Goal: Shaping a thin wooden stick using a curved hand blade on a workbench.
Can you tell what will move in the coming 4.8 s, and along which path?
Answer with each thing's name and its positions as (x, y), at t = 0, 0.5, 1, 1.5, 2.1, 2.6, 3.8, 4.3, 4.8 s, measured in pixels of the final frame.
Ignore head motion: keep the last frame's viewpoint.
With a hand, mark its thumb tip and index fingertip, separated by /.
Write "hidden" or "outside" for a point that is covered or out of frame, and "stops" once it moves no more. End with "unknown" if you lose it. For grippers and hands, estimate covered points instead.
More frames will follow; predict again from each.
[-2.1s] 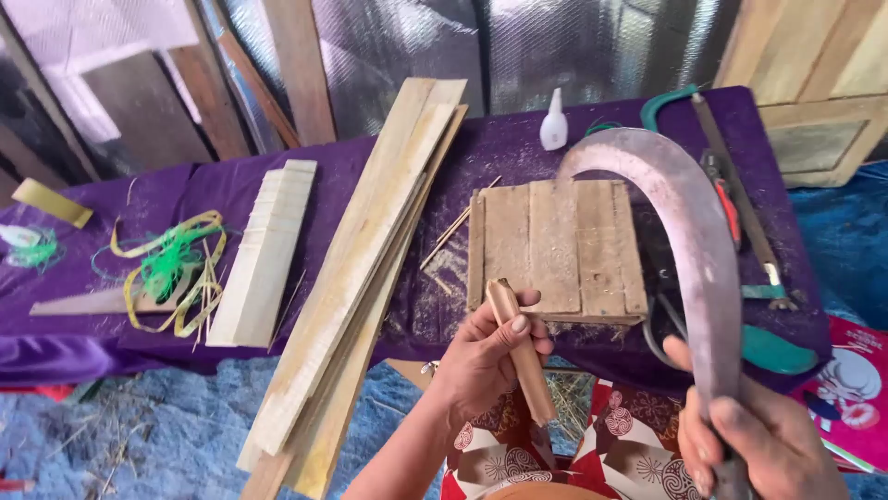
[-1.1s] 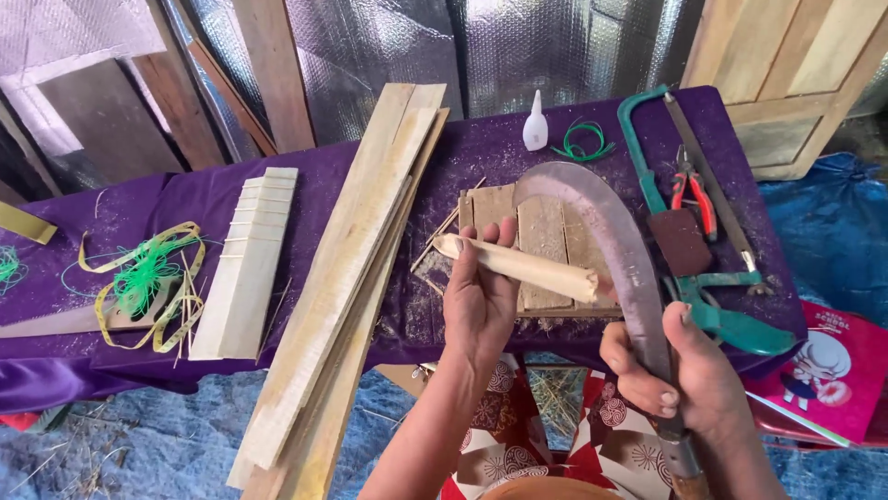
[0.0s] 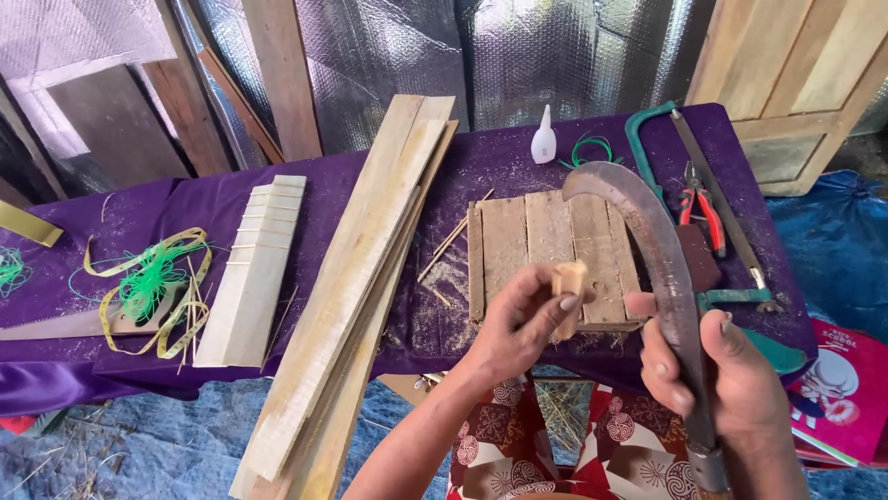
curved hand blade: (676, 299) (659, 314) (639, 321) (634, 320) (634, 319) (632, 315) (639, 330) (663, 328) (652, 338)
short split bamboo piece: (568, 297) (578, 291) (580, 292) (582, 295) (579, 290) (580, 286) (579, 308) (557, 313) (573, 300)
left hand: (573, 304)/(575, 287) (583, 292)/(580, 272) (586, 299)/(587, 264) (590, 313)/(592, 286) (587, 308)/(583, 285) (588, 305)/(585, 282) (580, 325)/(590, 284) (556, 327)/(565, 290) (579, 319)/(570, 288)
right hand: (721, 316)/(635, 302) (720, 313)/(620, 285) (667, 330)/(615, 287) (658, 324)/(607, 288) (654, 329)/(611, 281) (645, 326)/(610, 279) (662, 348)/(614, 290) (677, 359)/(665, 299) (687, 373)/(636, 305)

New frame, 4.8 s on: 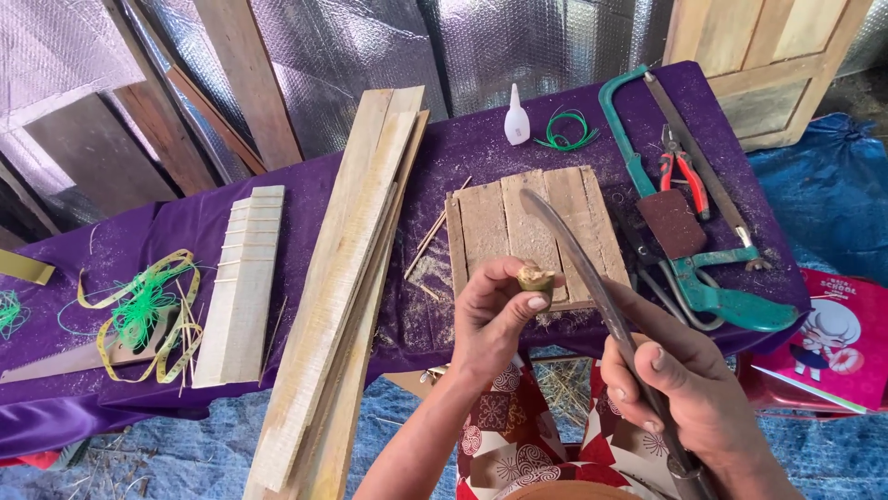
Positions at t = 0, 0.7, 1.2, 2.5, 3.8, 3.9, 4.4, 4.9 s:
curved hand blade: (612, 317) (594, 315) (580, 307) (587, 310) (565, 302) (571, 295) (560, 306) (552, 322)
short split bamboo piece: (534, 287) (545, 291) (536, 284) (545, 292) (528, 280) (529, 268) (512, 267) (482, 270)
left hand: (542, 305)/(530, 275) (552, 305)/(544, 282) (543, 300)/(537, 276) (545, 292)/(548, 280) (538, 296)/(535, 272) (526, 291)/(515, 260) (520, 277)/(509, 257) (523, 277)/(499, 256)
right hand: (646, 348)/(597, 284) (613, 331)/(576, 278) (597, 324)/(564, 269) (607, 333)/(565, 273) (575, 302)/(542, 263) (582, 295)/(552, 256) (567, 310)/(542, 260) (541, 311)/(530, 276)

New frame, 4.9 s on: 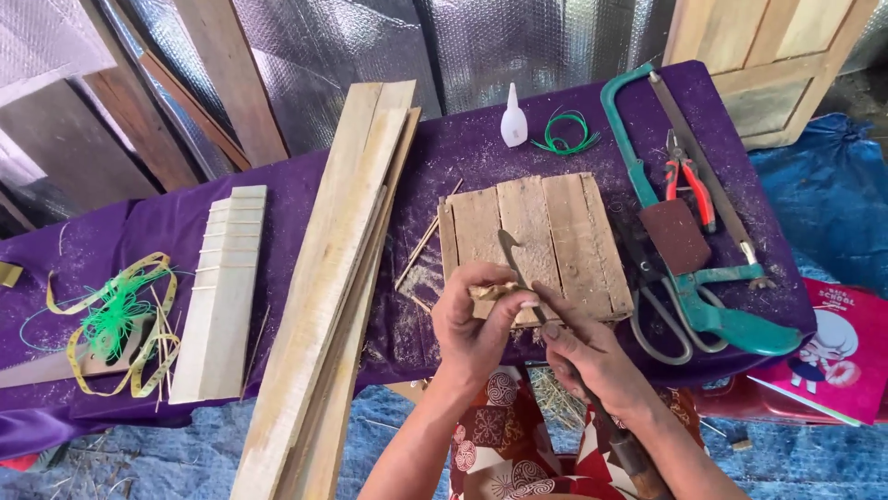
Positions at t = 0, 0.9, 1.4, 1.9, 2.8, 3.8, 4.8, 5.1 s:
curved hand blade: (559, 340) (583, 319) (577, 325) (587, 337) (579, 355) (596, 359) (607, 354) (599, 351)
short split bamboo piece: (490, 294) (391, 303) (429, 305) stops
thin bamboo stick: hidden (593, 263) (583, 267) (587, 269) (530, 324) (515, 341) (504, 313) (501, 310)
left hand: (532, 297)/(507, 276) (419, 251)/(395, 229) (408, 251)/(410, 246) (538, 337)/(534, 312) (532, 336)/(539, 322) (530, 345)/(538, 336) (476, 306)/(401, 263) (438, 293)/(449, 268)
right hand: (548, 330)/(536, 288) (605, 308)/(554, 301) (594, 313)/(546, 290) (612, 323)/(568, 335) (591, 349)/(547, 316) (626, 383)/(569, 324) (640, 380)/(584, 331) (630, 377)/(581, 329)

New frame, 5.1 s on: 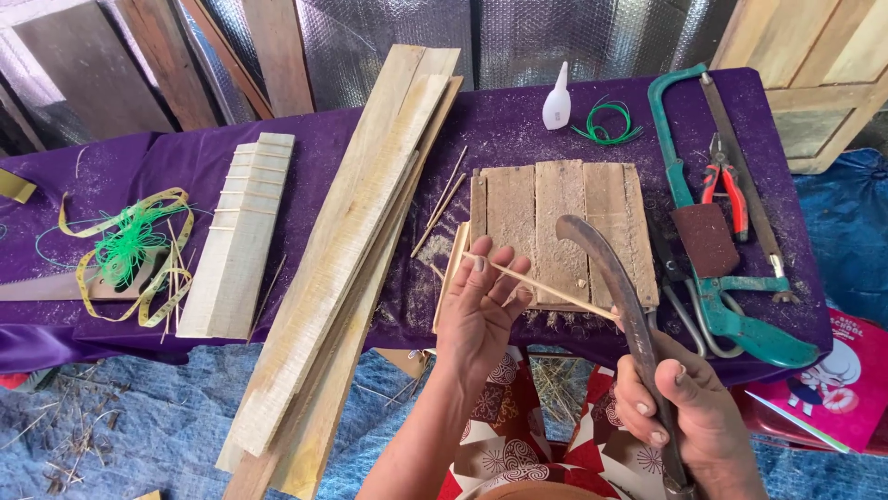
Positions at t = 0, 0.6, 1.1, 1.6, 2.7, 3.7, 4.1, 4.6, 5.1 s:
curved hand blade: (638, 337) (652, 346) (642, 355) (631, 360) (614, 365) (614, 362) stops
thin bamboo stick: (540, 286) (573, 324) (602, 336) (599, 336) (593, 347) (589, 341) (588, 340) (586, 345) (583, 337)
left hand: (476, 262)/(486, 239) (570, 331)/(577, 317) (599, 343)/(607, 329) (593, 338)/(603, 331) (590, 348)/(595, 339) (591, 345)/(592, 333) (590, 343)/(591, 331) (586, 349)/(588, 336) (583, 343)/(584, 332)
right hand: (672, 366)/(620, 315) (696, 368)/(620, 318) (685, 376)/(615, 325) (670, 381)/(604, 333) (652, 392)/(599, 351) (655, 384)/(591, 338) (656, 381)/(596, 336) (648, 384)/(598, 347) (647, 382)/(595, 334)

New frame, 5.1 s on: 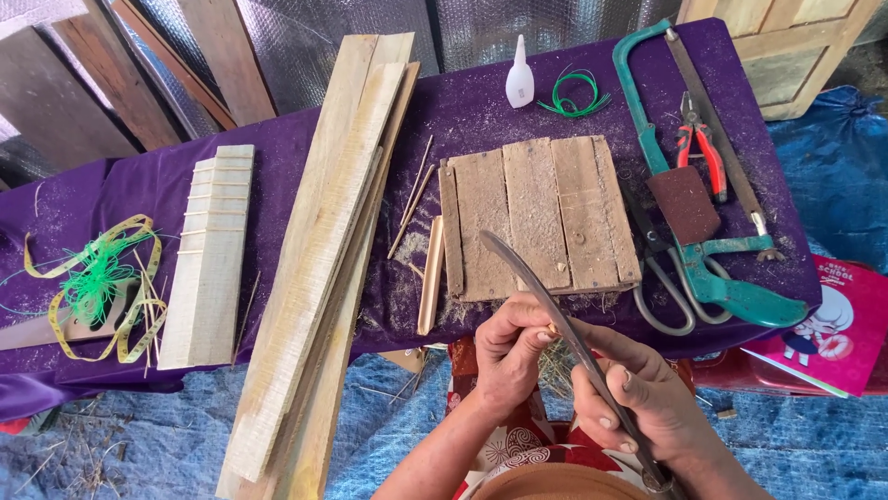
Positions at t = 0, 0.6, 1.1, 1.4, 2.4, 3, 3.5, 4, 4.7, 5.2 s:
curved hand blade: (579, 349) (579, 349) (572, 350) (572, 351) (595, 332) (684, 297) (610, 351) (617, 351) (601, 335) (584, 330)
thin bamboo stick: (552, 329) (554, 331) (554, 338) (557, 343) (555, 336) (425, 295) (476, 312) (566, 328) (566, 364) (562, 365)
thin bamboo sliver: hidden hidden hidden hidden hidden (575, 314) (537, 424) hidden hidden hidden
left hand: (553, 336)/(552, 323) (555, 335)/(556, 324) (554, 339)/(556, 331) (559, 347)/(563, 337) (556, 342)/(553, 330) (427, 289)/(424, 285) (452, 240)/(465, 210) (562, 329)/(567, 315) (573, 329)/(577, 321) (567, 321)/(567, 315)
right hand: (617, 371)/(565, 324) (620, 373)/(563, 328) (614, 379)/(566, 333) (614, 388)/(574, 340) (626, 354)/(574, 314) (713, 331)/(660, 279) (649, 377)/(573, 355) (649, 380)/(605, 307) (615, 347)/(586, 299) (591, 352)/(581, 298)

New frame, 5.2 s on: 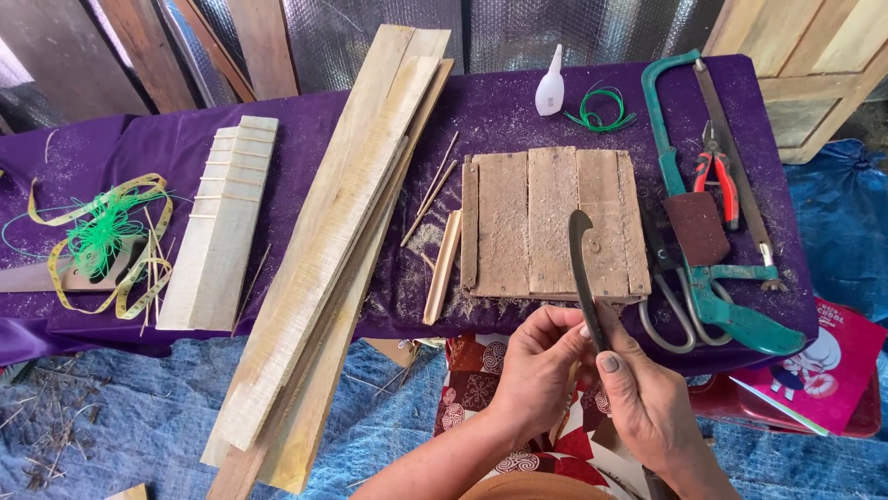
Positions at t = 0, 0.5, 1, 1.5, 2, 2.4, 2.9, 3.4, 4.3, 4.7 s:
curved hand blade: (599, 340) (613, 297) (715, 270) (612, 287) (611, 291) (591, 290) (609, 285) (674, 285) (649, 287) (691, 270)
thin bamboo stick: (574, 372) (558, 291) (524, 251) (573, 299) (580, 308) (572, 317) (535, 269) (502, 253) (581, 273) (608, 259)
left hand: (583, 330)/(583, 324) (568, 257)/(573, 245) (528, 245)/(531, 226) (583, 277)/(584, 250) (582, 269)/(591, 265) (568, 261)/(578, 265) (527, 235)/(533, 230) (502, 226)/(506, 217) (539, 260)/(540, 261) (511, 329)/(526, 310)
right hand: (605, 362)/(599, 309) (620, 306)/(610, 257) (734, 293)/(694, 236) (630, 297)/(606, 236) (618, 288)/(589, 247) (594, 300)/(581, 253) (624, 301)/(605, 252) (695, 315)/(643, 257) (667, 298)/(627, 248) (719, 276)/(666, 229)

